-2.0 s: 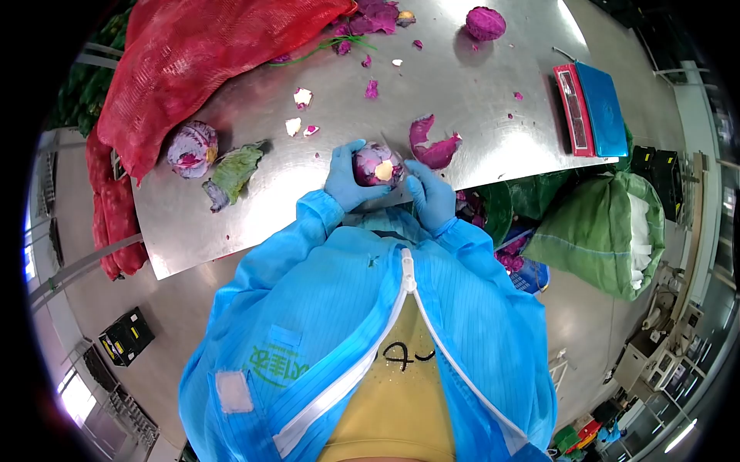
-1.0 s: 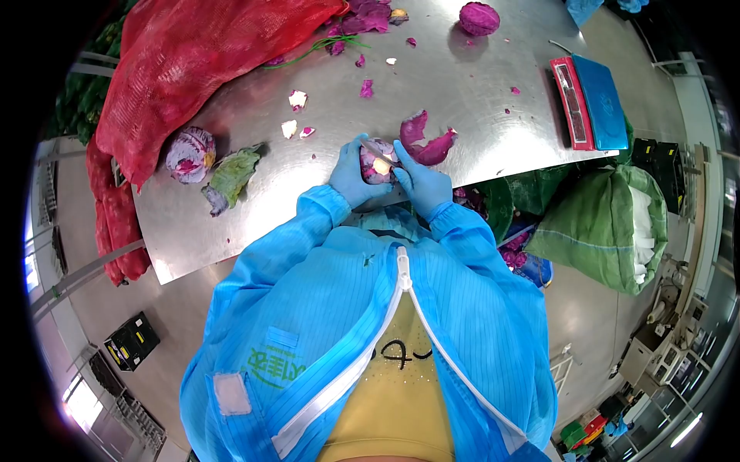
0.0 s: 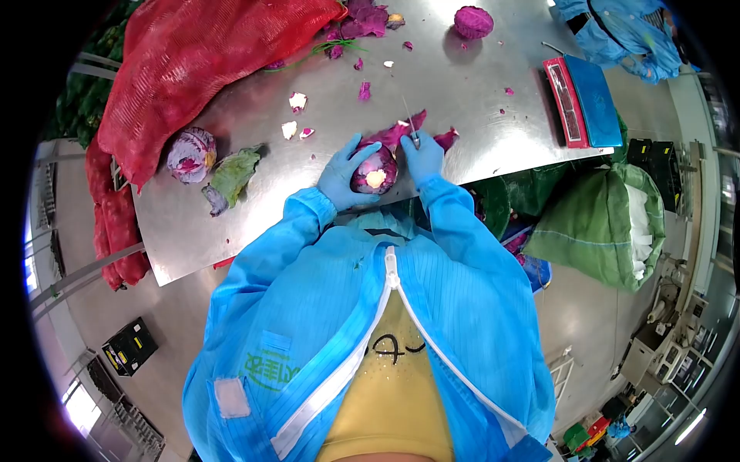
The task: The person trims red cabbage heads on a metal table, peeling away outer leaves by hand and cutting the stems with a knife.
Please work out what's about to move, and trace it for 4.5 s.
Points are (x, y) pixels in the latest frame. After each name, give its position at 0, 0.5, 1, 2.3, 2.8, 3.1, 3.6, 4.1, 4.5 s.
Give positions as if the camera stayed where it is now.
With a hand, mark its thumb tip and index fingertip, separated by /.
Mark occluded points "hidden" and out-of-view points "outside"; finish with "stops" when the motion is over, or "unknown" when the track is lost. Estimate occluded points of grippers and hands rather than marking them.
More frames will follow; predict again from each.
red cabbage head: (373, 170) (368, 172) (359, 170) (369, 154) (376, 157) (370, 160) (357, 169) (356, 173) (351, 171)
small knife: (410, 122) (399, 143) (433, 117) (376, 144) (392, 146) (399, 134) (385, 146) (407, 133) (388, 158)
curved purple cabbage leaf: (445, 140) (469, 148) stops
small purple cabbage leaf: (394, 132) (428, 130) stops
cupped purple cabbage leaf: hidden (369, 151) (402, 129) stops
left hand: (374, 199)/(375, 144) (373, 201)/(366, 147) (369, 199)/(345, 149) (381, 178)/(354, 131) (386, 180)/(360, 133) (383, 183)/(353, 139) (369, 193)/(342, 148) (363, 201)/(342, 151) (359, 201)/(336, 151)
right hand: (403, 139)/(410, 142) (383, 155)/(390, 149) (424, 136)/(438, 134) (384, 163)/(390, 141) (395, 153)/(398, 145) (397, 147)/(399, 145) (370, 160)/(380, 128) (400, 135)/(406, 133) (369, 164)/(379, 153)

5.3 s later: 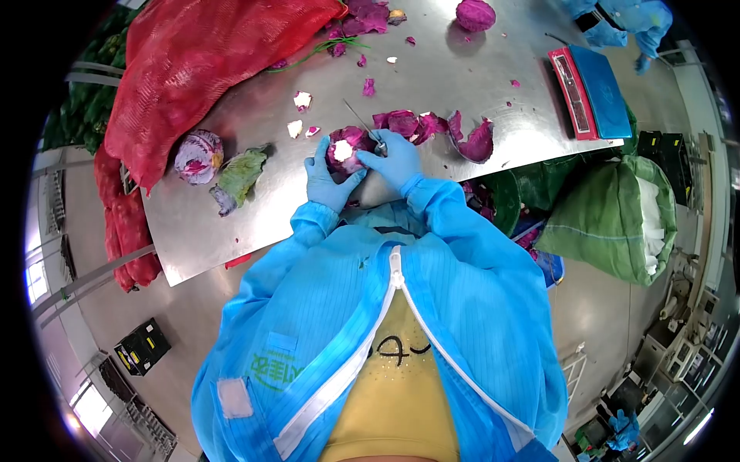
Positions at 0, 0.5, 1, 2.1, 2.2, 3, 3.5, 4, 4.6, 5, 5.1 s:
red cabbage head: (349, 152) (358, 148) (358, 145) (366, 147) (366, 148) (357, 158) (349, 157) (355, 157) (338, 152) (326, 151) (313, 157)
small knife: (365, 126) (390, 141) (370, 143) (379, 136) (379, 135) (379, 142) (375, 134) (371, 135) (412, 137) (358, 133) (349, 133)
left hand: (363, 176)/(325, 141) (367, 169)/(338, 125) (368, 169)/(337, 121) (381, 169)/(343, 125) (382, 169)/(345, 125) (370, 181)/(338, 133) (360, 181)/(328, 134) (360, 184)/(338, 131) (347, 172)/(317, 131) (328, 161)/(289, 151) (316, 148)/(288, 152)
right hand: (360, 155)/(373, 135) (380, 151)/(390, 123) (379, 157)/(381, 133) (384, 147)/(390, 133) (385, 147)/(391, 134) (373, 152)/(384, 138) (365, 142)/(375, 132) (373, 153)/(378, 144) (398, 146)/(410, 135) (345, 159)/(349, 134) (340, 167)/(341, 145)

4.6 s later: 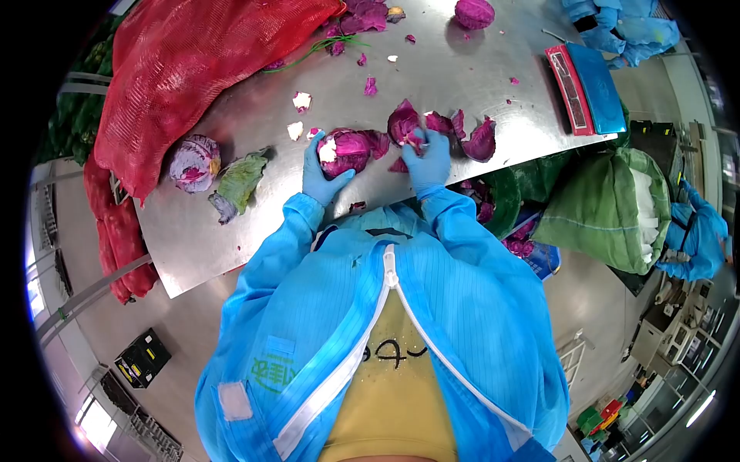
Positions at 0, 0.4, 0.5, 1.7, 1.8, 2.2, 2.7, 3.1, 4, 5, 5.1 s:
red cabbage head: (343, 154) (330, 153) (317, 160) (337, 158) (338, 157) (340, 160) (351, 161) (357, 162) (353, 166) (332, 175) (339, 173)
small knife: (417, 137) (363, 134) (355, 135) (400, 112) (385, 136) (367, 152) (401, 127) (428, 108) (356, 173) (362, 147) (358, 152)
left hand: (354, 174)/(321, 133) (333, 164)/(291, 154) (322, 150)/(289, 155) (333, 148)/(324, 147) (335, 148)/(328, 147) (340, 150)/(334, 146) (359, 162)/(335, 144) (370, 178)/(338, 140) (366, 184)/(333, 149) (351, 195)/(308, 160) (358, 193)/(315, 155)
right hand: (405, 146)/(415, 136) (352, 162)/(353, 136) (347, 169)/(346, 147) (394, 131)/(400, 117) (372, 145)/(379, 123) (363, 159)/(365, 142) (378, 145)/(381, 136) (413, 114)/(431, 96) (375, 174)/(364, 149) (365, 175)/(368, 148) (366, 172)/(369, 141)

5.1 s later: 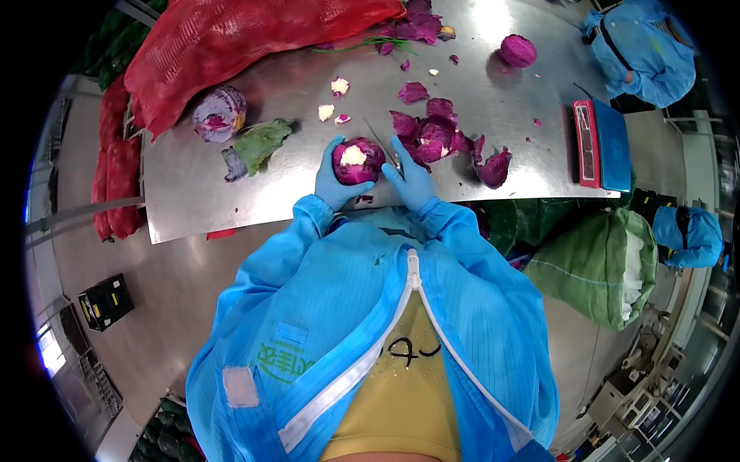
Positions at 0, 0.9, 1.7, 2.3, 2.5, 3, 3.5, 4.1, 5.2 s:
red cabbage head: (358, 162) (369, 159) (375, 158) (371, 161) (369, 163) (361, 167) (362, 169) (361, 167) (344, 161)
small knife: (383, 147) (381, 148) (387, 144) (400, 139) (408, 131) (395, 140) (399, 134) (372, 134) (358, 141)
left hand: (371, 185)/(341, 139) (380, 185)/(351, 134) (384, 183)/(356, 133) (381, 186)/(353, 136) (378, 189)/(352, 138) (371, 197)/(347, 142) (369, 199)/(348, 145) (369, 200)/(350, 144) (353, 185)/(323, 141)
right hand: (385, 167)/(395, 140) (386, 162)/(390, 140) (391, 159)/(394, 139) (391, 144)/(400, 137) (399, 138)/(407, 140) (376, 152)/(386, 129) (389, 137)/(394, 133) (384, 149)/(392, 144) (367, 174)/(371, 154)

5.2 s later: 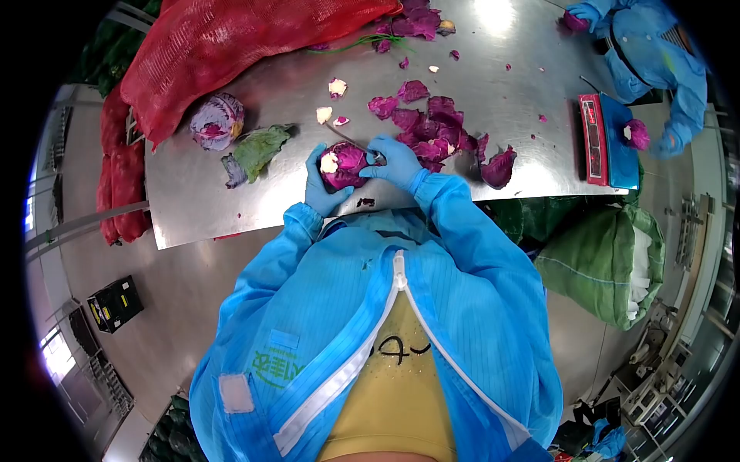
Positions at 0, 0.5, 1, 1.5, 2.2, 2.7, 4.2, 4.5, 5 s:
red cabbage head: (343, 165) (344, 165) (342, 151) (356, 154) (350, 157) (364, 190) (350, 159) stops
small knife: (356, 144) (364, 149) (420, 152) (391, 162) (377, 163) (441, 109) (354, 136) (356, 148) (347, 146)
left hand: (353, 189)/(321, 146) (360, 188)/(326, 142) (347, 154)/(321, 138) (347, 164)/(341, 140) (350, 163)/(330, 148) (330, 188)/(365, 169) (353, 188)/(336, 131) (362, 186)/(323, 139) (360, 185)/(330, 135)
right hand: (367, 178)/(370, 157) (364, 175)/(369, 153) (397, 159)/(410, 149) (364, 175)/(388, 140) (378, 177)/(383, 165) (441, 133)/(448, 128) (370, 151)/(365, 130) (364, 163)/(357, 139) (363, 158)/(357, 137)

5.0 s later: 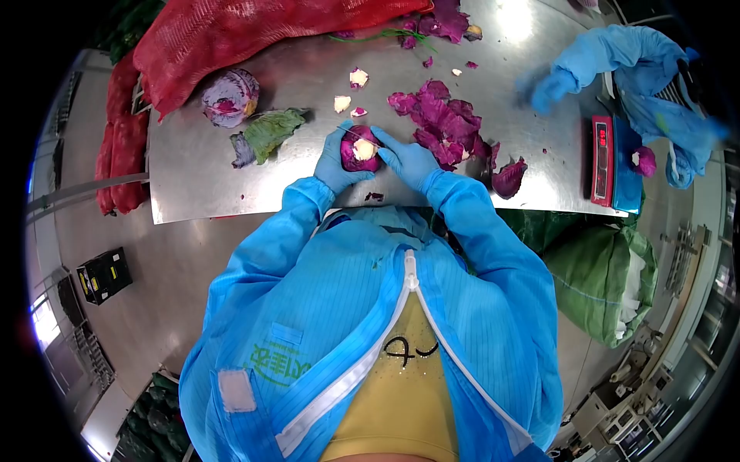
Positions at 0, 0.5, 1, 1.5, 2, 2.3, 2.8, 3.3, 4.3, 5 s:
red cabbage head: (361, 149) (362, 147) (378, 149) (392, 153) (376, 168) (374, 171) (380, 162) (377, 167) (374, 154) (382, 152)
small knife: (364, 139) (370, 139) (391, 134) (406, 119) (443, 122) (401, 135) (371, 129) (408, 121) (456, 166) (401, 147)
left hand: (372, 178)/(347, 124) (373, 176)/(349, 122) (389, 176)/(366, 122) (397, 185)/(382, 128) (379, 191)/(367, 143) (378, 191)/(368, 147) (380, 187)/(378, 136) (375, 188)/(378, 139) (380, 183)/(361, 127) (393, 184)/(371, 138)
right hand: (379, 152)/(375, 130) (374, 149)/(374, 128) (391, 147)/(391, 128) (415, 141)/(417, 135) (428, 136)/(443, 127) (385, 151)/(391, 135) (396, 143)/(399, 139) (394, 140)/(396, 141) (442, 166)/(461, 154) (401, 171)/(412, 152)

